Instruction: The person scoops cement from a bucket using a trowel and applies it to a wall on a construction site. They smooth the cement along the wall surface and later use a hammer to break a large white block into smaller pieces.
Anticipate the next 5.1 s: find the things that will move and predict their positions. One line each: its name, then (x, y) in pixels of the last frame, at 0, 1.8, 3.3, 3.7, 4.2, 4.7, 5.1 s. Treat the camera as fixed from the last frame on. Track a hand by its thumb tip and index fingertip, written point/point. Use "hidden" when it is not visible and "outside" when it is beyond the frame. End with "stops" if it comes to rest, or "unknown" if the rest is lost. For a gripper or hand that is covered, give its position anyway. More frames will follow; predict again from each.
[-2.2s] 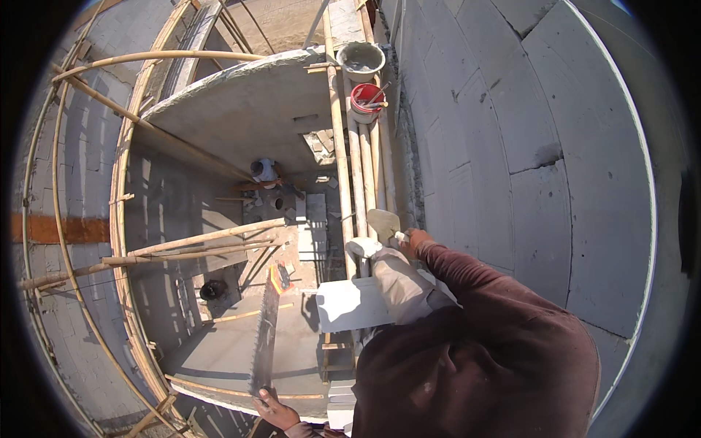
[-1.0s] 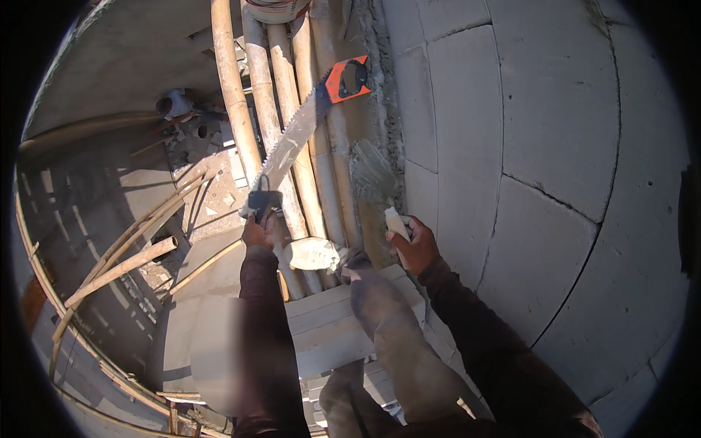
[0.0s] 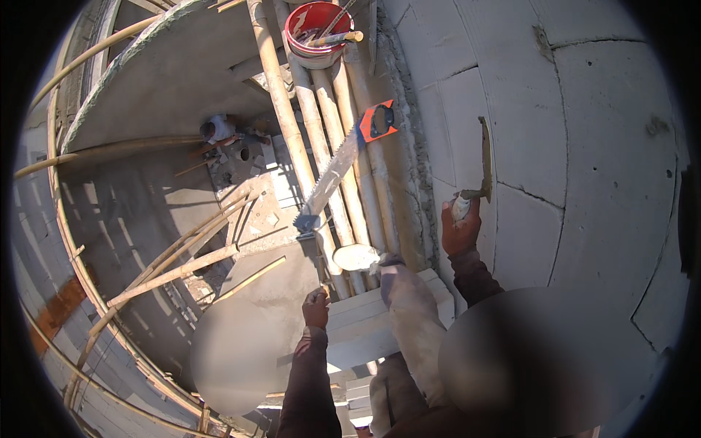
cement trowel: (481, 177) outside hidden hidden hidden hidden hidden
left hand: (323, 292)/(322, 290) (250, 292)/(255, 286) unknown
right hand: (445, 206)/(455, 195) outside (460, 271)/(452, 266) (345, 318)/(338, 312) (402, 335)/(391, 330) (400, 360)/(385, 357) (451, 371)/(440, 369)

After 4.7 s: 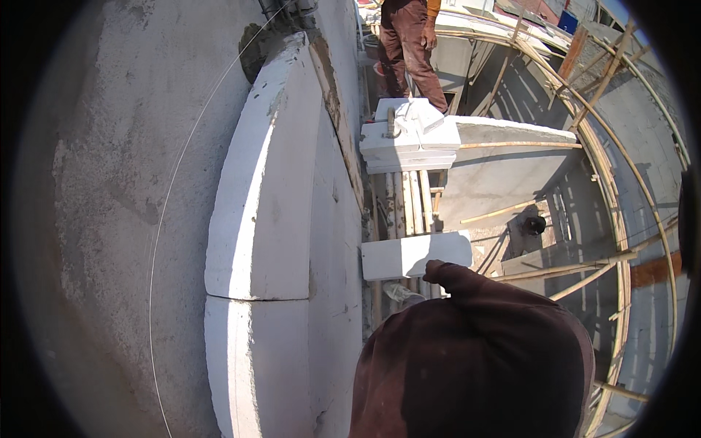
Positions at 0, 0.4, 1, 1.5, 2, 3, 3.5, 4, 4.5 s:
left hand: outside (322, 359)/(310, 356) (356, 312)/(352, 315) (367, 260)/(365, 270) (375, 150)/(373, 159) (360, 151)/(362, 161) (361, 145)/(362, 159) (364, 143)/(365, 155) (367, 142)/(367, 155)
right hand: (421, 278)/(429, 275) (389, 266)/(394, 260) (455, 242)/(459, 241) (441, 213)/(444, 213) (404, 119)/(407, 118) (413, 155)/(421, 156) (414, 145)/(410, 158) (395, 135)/(395, 133) (393, 129)/(393, 129)

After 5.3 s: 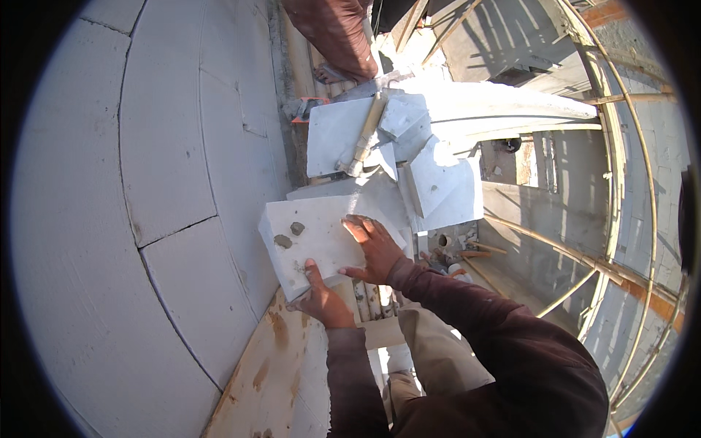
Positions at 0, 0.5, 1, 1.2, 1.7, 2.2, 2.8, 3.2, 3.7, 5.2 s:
large white block with cement spot: (329, 235) (358, 280) (356, 321) (345, 368) (361, 414) (356, 416) (357, 383) (356, 380) (364, 395) outside
left hand: (312, 265)/(298, 261) (310, 301)/(326, 291) (381, 402)/(378, 395) (355, 427)/(358, 413) outside outside outside outside outside outside
right hand: (341, 270)/(347, 221) (375, 309)/(357, 289) (392, 322)/(360, 302) (367, 372)/(329, 359) (363, 413)/(331, 414) (362, 419)/(333, 419) (374, 389)/(360, 381) (373, 388)/(362, 372) (385, 401)/(362, 396) outside

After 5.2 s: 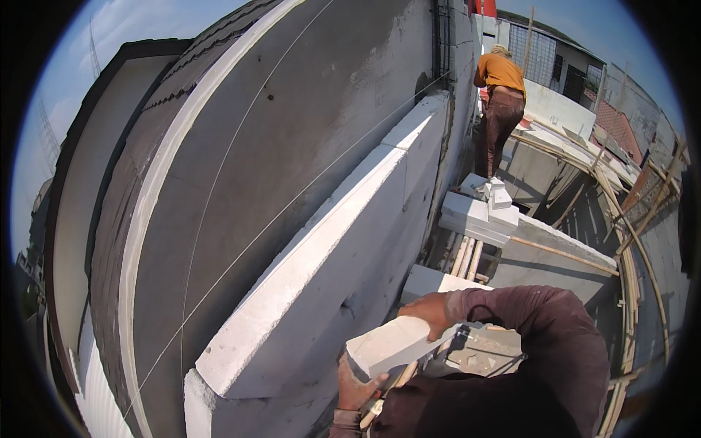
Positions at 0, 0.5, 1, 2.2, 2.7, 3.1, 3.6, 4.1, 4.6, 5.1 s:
large white block with cement spot: (394, 346) (411, 300) (447, 304) (387, 292) (336, 169) (228, 81) (219, 198) (193, 293) (197, 294) (210, 324)
left hand: (391, 375)/(351, 348) (379, 330)/(356, 308) (414, 303)/(415, 303) (382, 379)/(317, 353) (311, 374)/(187, 293) (131, 244)/(78, 139) (178, 321)/(107, 248) (178, 376)/(118, 320) (184, 385)/(129, 337) (183, 402)/(79, 360)
right hand: (431, 341)/(402, 320) (436, 285)/(398, 257) (465, 347)/(472, 320) (456, 266)/(401, 238) (491, 76)/outside outside (293, 107)/(201, 95) (212, 233)/(167, 200) (215, 238)/(173, 209) (262, 208)/(182, 99)

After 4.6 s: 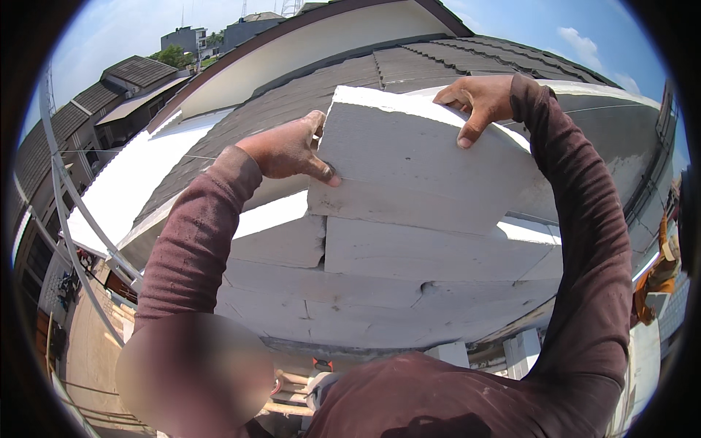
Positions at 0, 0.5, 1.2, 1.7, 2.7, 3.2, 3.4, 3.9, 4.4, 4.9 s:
large white block with cement spot: (414, 162) (443, 166) (414, 168) (410, 179) (404, 170) stops
left hand: (336, 182)/(330, 131) (338, 179)/(324, 87) (329, 227)/(322, 182) (328, 225)/(317, 193) (259, 213)/(254, 202) (292, 423)/(292, 425) outside (327, 374)/(328, 374) (348, 380)/(354, 379) (340, 383)/(344, 381)
right hand: (466, 151)/(442, 120) (518, 156)/(519, 92) (489, 241)/(498, 209) (481, 249)/(489, 218) (479, 297)/(470, 292) (393, 358)/(397, 352) (374, 345)/(379, 342) (369, 358)/(371, 351) (285, 374)/(282, 370) (287, 375)/(280, 366)

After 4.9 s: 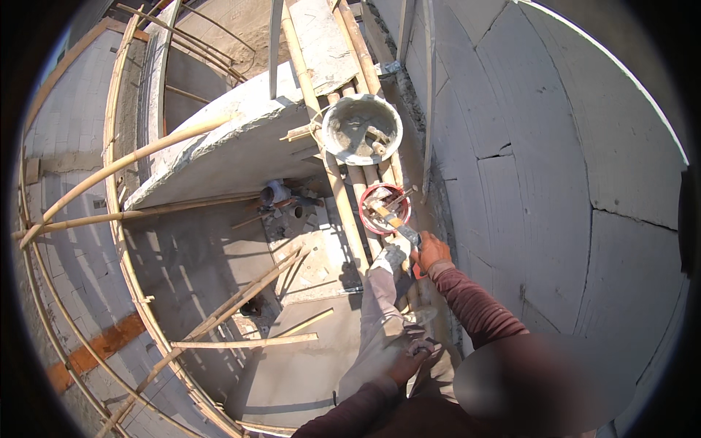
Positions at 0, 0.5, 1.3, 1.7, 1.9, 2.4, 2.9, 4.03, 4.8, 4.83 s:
hatchet with wooden handle: (394, 222) (496, 408) hidden hidden hidden hidden hidden hidden hidden hidden
left hand: (430, 350)/(432, 347) (491, 318)/(487, 283) unknown
right hand: (413, 254)/(422, 237) (474, 396)/(488, 369) unknown

